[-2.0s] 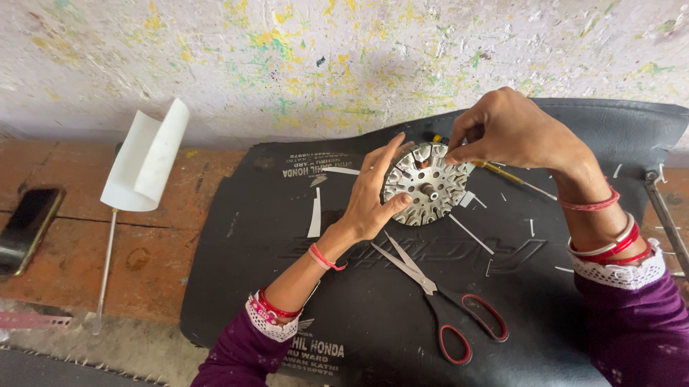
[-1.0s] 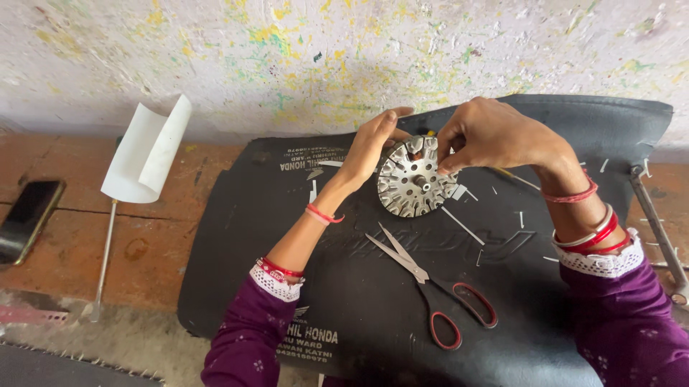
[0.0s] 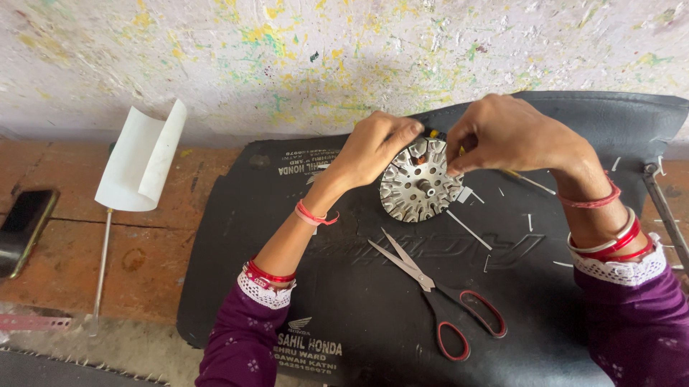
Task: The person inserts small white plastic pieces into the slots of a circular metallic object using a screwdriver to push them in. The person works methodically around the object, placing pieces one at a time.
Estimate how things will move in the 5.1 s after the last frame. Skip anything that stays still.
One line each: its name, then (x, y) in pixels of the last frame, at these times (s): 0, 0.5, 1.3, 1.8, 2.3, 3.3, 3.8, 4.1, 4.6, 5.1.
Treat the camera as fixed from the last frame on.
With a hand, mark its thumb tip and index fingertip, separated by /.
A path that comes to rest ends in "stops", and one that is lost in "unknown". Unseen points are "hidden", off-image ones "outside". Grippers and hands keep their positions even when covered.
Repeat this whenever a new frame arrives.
left hand: (421, 129)/(410, 136) (417, 150)/(416, 140) (414, 239)/(415, 171) (414, 247)/(417, 174) (412, 241)/(411, 164) unknown
right hand: (448, 173)/(452, 164) (452, 225)/(453, 215) (404, 138)/(401, 131) (400, 145)/(398, 141) (402, 146)/(400, 144) (410, 154)/(409, 151) (413, 156)/(411, 153) (412, 156)/(410, 154) (404, 145)/(407, 140) (431, 120)/(439, 113)

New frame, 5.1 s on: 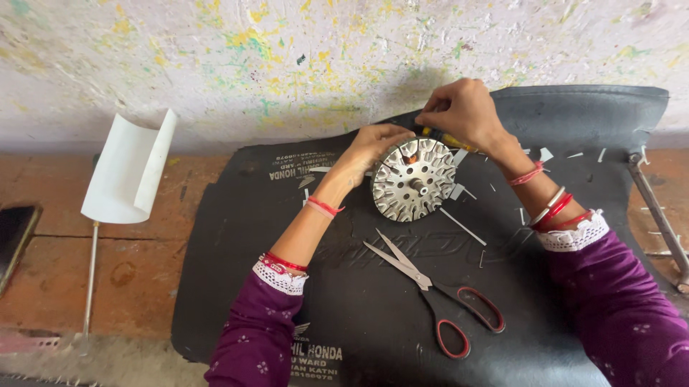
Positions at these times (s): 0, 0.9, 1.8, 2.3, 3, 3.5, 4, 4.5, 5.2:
left hand: (415, 134)/(419, 135) (405, 135)/(415, 130) (402, 138)/(415, 126) (400, 139)/(412, 129) (405, 144)/(407, 142) (396, 142)/(401, 137) (415, 211)/(431, 175) (432, 213)/(430, 161) (442, 233)/(414, 159)
right hand: (419, 119)/(426, 112) (442, 122)/(446, 115) (437, 144)/(436, 134) (438, 146)/(436, 137) (441, 186)/(438, 177) (444, 208)/(440, 197) (446, 177)/(444, 171) (403, 121)/(400, 117) (400, 136)/(398, 133)

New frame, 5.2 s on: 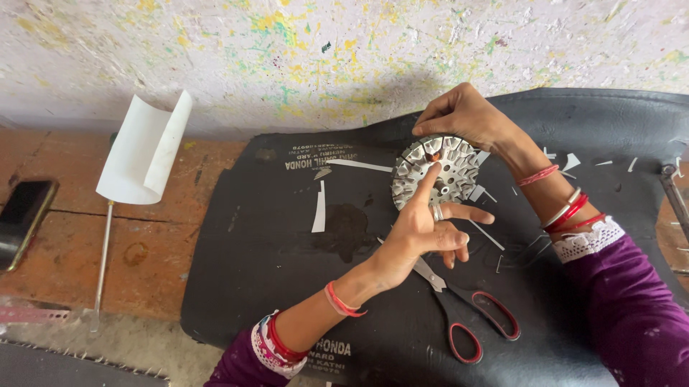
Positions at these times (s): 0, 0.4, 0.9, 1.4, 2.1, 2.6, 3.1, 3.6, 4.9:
round slotted metal motor stator: (436, 176) (437, 178) (430, 174) (433, 175) (431, 174) (433, 176) (426, 178) (417, 178) (419, 177)
left hand: (460, 234)/(434, 157) (416, 210)/(407, 159) (401, 109)/(430, 113) (425, 110)/(435, 136) (415, 154)/(421, 133) (404, 156)/(405, 154) (388, 162)/(387, 155) (390, 157)/(400, 148) (406, 180)/(408, 140)
right hand: (420, 133)/(417, 129) (423, 139)/(421, 135) (415, 138)/(414, 132) (468, 121)/(472, 114) (471, 172)/(456, 147) (475, 174)/(463, 163) (470, 168)/(465, 161) (460, 166)/(456, 152) (442, 201)/(440, 186)

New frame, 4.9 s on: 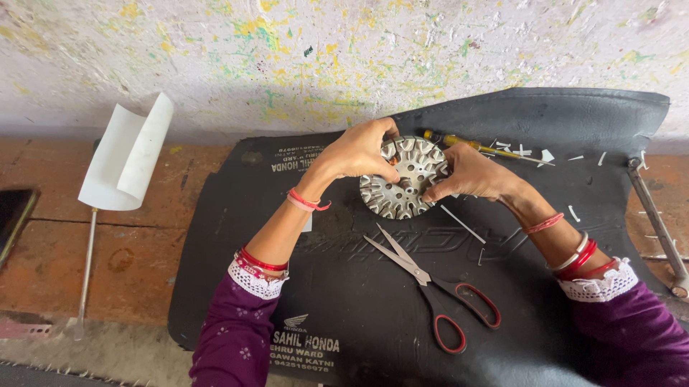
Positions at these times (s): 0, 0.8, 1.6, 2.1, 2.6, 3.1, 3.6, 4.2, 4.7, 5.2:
round slotted metal motor stator: (405, 177) (419, 177) (420, 184) (425, 184) (427, 184) (427, 179) (426, 176) stops
left hand: (391, 181)/(393, 142) (403, 160)/(404, 161) (403, 144)/(403, 137) (410, 144)/(417, 141) (420, 143)/(424, 146) (414, 134)/(421, 140) (416, 128)/(421, 137) (427, 164)/(426, 141) (431, 158)/(423, 144) (426, 141)/(425, 144)
right hand: (427, 201)/(425, 186) (471, 161)/(459, 137) (423, 135)/(422, 126) (435, 142)/(430, 133) (441, 145)/(441, 135) (448, 162)/(448, 156) (443, 156)/(453, 143) (436, 143)/(430, 132) (431, 141)/(428, 127) (498, 137)/(499, 99)

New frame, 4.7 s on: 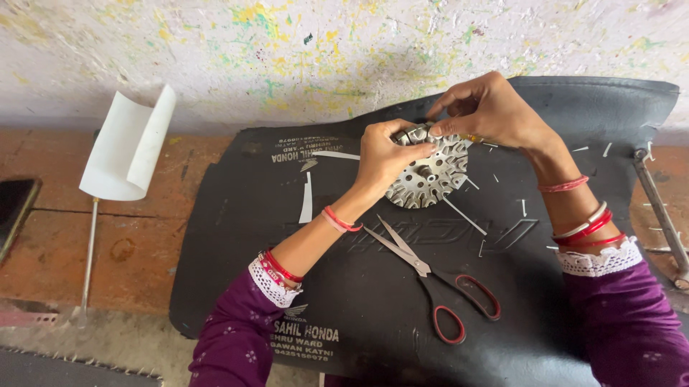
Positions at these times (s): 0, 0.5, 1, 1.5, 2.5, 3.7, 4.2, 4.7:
left hand: (434, 149)/(425, 135) (429, 132)/(428, 135) (425, 120)/(430, 133) (429, 121)/(431, 140) (432, 120)/(431, 139) (431, 119)/(429, 142) (429, 123)/(432, 136) (420, 111)/(422, 130)
right hand: (434, 132)/(431, 117) (502, 128)/(504, 89) (447, 148)/(447, 135) (444, 148)/(442, 135) (433, 144)/(441, 136) (438, 144)/(445, 133) (438, 149)/(440, 138) (484, 119)/(489, 94)

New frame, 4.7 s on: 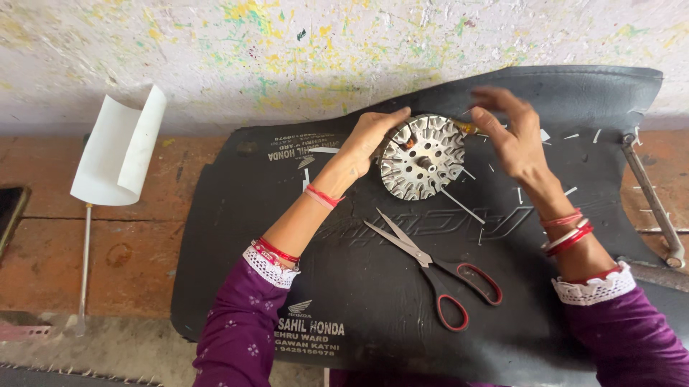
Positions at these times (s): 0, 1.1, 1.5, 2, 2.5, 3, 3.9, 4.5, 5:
left hand: (411, 108)/(414, 126) (401, 122)/(407, 116) (426, 182)/(440, 151) (428, 215)/(440, 185) (420, 218)/(439, 180) (405, 204)/(420, 175) (385, 92)/(410, 104) (407, 97)/(419, 115) (404, 98)/(416, 113)
right hand: (474, 112)/(478, 88) (459, 222)/(470, 231) (463, 209)/(462, 213) (397, 114)/(399, 105) (401, 120)/(402, 114) (411, 125)/(413, 117) (424, 102)/(428, 95) (439, 105)/(436, 96) (439, 108)/(435, 99)

